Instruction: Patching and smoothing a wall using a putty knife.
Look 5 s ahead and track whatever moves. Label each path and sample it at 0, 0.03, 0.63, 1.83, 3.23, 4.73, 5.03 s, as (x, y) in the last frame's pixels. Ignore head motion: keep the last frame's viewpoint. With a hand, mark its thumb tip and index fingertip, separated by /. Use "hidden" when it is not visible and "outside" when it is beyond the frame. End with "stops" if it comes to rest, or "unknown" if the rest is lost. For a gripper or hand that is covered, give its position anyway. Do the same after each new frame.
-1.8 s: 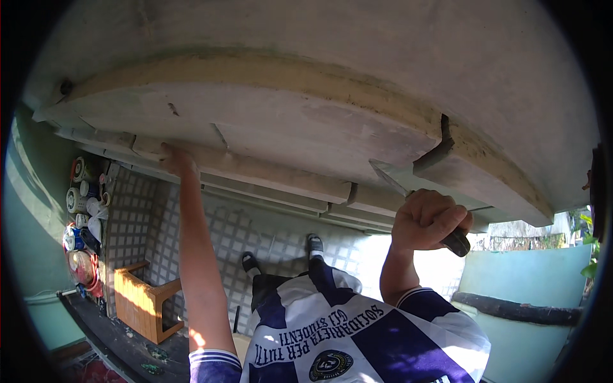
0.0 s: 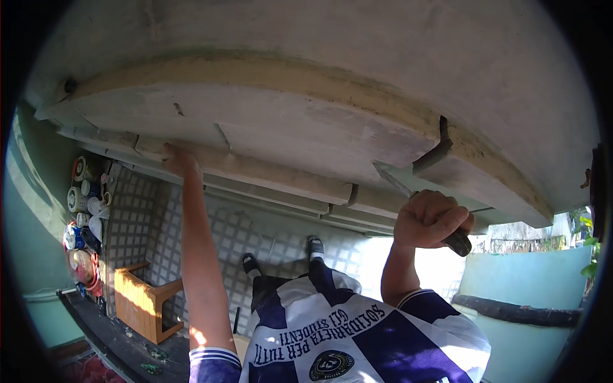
putty knife with black handle: (416, 200) (415, 202) (410, 196) (418, 197) (402, 197) (397, 311) (412, 282)
left hand: (164, 141)/(168, 157) (164, 141)/(167, 157) (164, 142)/(168, 156) (164, 141)/(167, 157) (164, 141)/(168, 155) (379, 239)/(392, 209) (330, 225)/(320, 207)
right hand: (461, 214)/(448, 221) (460, 214)/(447, 221) (448, 204)/(439, 211) (465, 212)/(452, 217) (436, 205)/(428, 212) (414, 299)/(404, 313) (401, 278)/(407, 282)

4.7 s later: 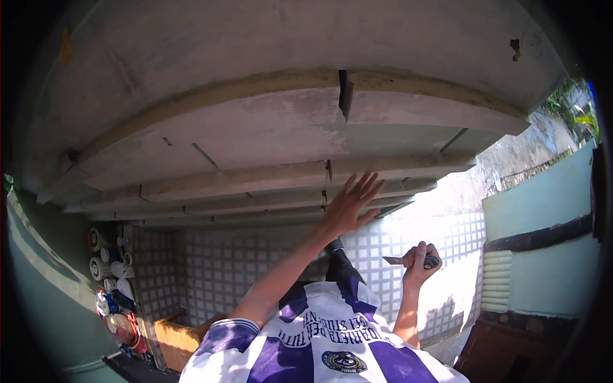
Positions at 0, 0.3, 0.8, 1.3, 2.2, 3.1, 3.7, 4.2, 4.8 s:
putty knife with black handle: (410, 260) (405, 223) (377, 163) (370, 177) (375, 171) (363, 171) (366, 171) (364, 165) (372, 174)
left hand: (370, 201)/(369, 171) (322, 204)/(307, 191) (297, 167)/(262, 190) (300, 167)/(254, 190) (299, 168)/(254, 190) (178, 182)/(172, 210) (161, 182)/(168, 198) (163, 182)/(169, 202) (164, 183)/(169, 204)
right hand: (421, 244)/(418, 261) (391, 221)/(402, 225) (368, 149)/(376, 165) (365, 167)/(371, 180) (363, 157)/(372, 173) (357, 165)/(367, 179) (364, 167)/(370, 183) (367, 157)/(371, 176) (366, 162)/(370, 180)

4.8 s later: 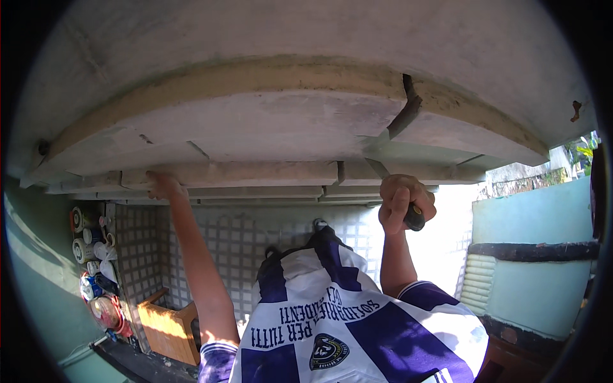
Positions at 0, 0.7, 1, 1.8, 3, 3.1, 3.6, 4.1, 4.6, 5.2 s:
putty knife with black handle: (396, 191) (388, 187) (386, 193) (360, 177) (369, 186) (365, 172) (393, 174) (398, 182) (380, 189) (347, 170)
right hand: (392, 176)/(391, 195) (383, 179)/(385, 194) (390, 184)/(390, 204) (356, 169)/(364, 190) (355, 166)/(361, 184) (359, 162)/(364, 179) (384, 161)/(385, 177) (396, 169)/(396, 184) (367, 174)/(371, 185) (343, 168)/(349, 181)

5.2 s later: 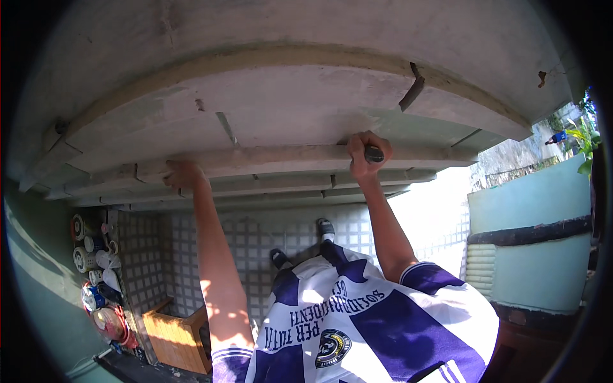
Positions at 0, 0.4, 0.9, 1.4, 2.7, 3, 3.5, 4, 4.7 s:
putty knife with black handle: (362, 148) (365, 156) (364, 160) (386, 156) (409, 237) (406, 230) (357, 234) (369, 235) (400, 167)
left hand: (168, 159)/(167, 180) (170, 159)/(166, 181) (168, 160)/(165, 182) (167, 162)/(167, 182) (366, 169)/(376, 148) (359, 211)/(368, 193) (344, 223)/(356, 230) (365, 244)/(362, 233) (261, 210)/(252, 192)
right hand: (359, 147)/(364, 158) (356, 146)/(361, 157) (352, 148)/(358, 160) (377, 146)/(381, 157) (403, 225)/(404, 231) (395, 227)/(402, 222) (345, 252)/(359, 242) (353, 249)/(374, 232) (400, 156)/(414, 146)

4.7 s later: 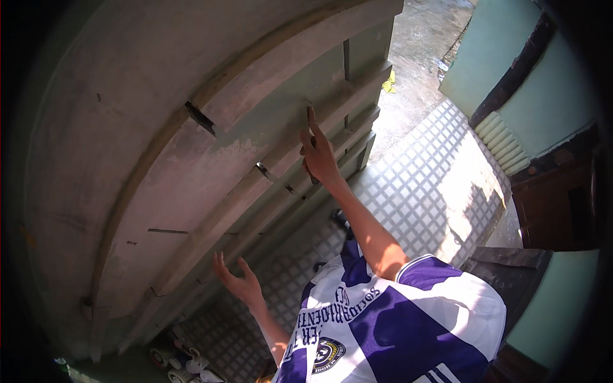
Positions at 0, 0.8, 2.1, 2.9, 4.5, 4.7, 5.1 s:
putty knife with black handle: (312, 142) (315, 123) (304, 141) (319, 124) (317, 124) (308, 140) (312, 133)
left hand: (238, 260)/(222, 253) (230, 237)/(187, 238) unknown
right hand: (302, 134)/(311, 113) (313, 114)/(321, 91) (302, 134)/(311, 109) (318, 113)/(326, 89) (320, 108)/(327, 89) (308, 128)/(314, 107) (313, 122)/(319, 99)

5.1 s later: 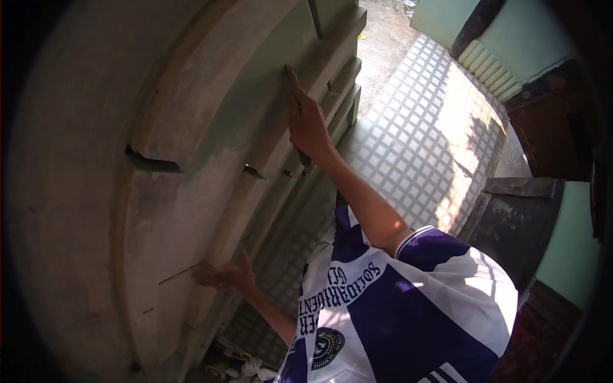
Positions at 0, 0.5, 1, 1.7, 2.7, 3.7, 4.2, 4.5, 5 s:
putty knife with black handle: (298, 112) (306, 97) (292, 128) (316, 77) (302, 153) (247, 186) (253, 186) (263, 178) (254, 192)
left hand: (241, 248)/(200, 263) (242, 249)/(200, 265) (243, 247)/(200, 262) (241, 246)/(199, 263) (259, 250)/(211, 268) (174, 302)/(143, 342) (152, 287)/(112, 304) (153, 285)/(120, 303) (155, 295)/(123, 315)
right hand: (295, 99)/(295, 70) (303, 80)/(304, 55) (286, 115)/(284, 87) (309, 66)/(313, 44) (302, 152)/(291, 142) (248, 189)/(216, 164) (245, 191)/(226, 147) (250, 187)/(246, 145) (242, 187)/(239, 157)

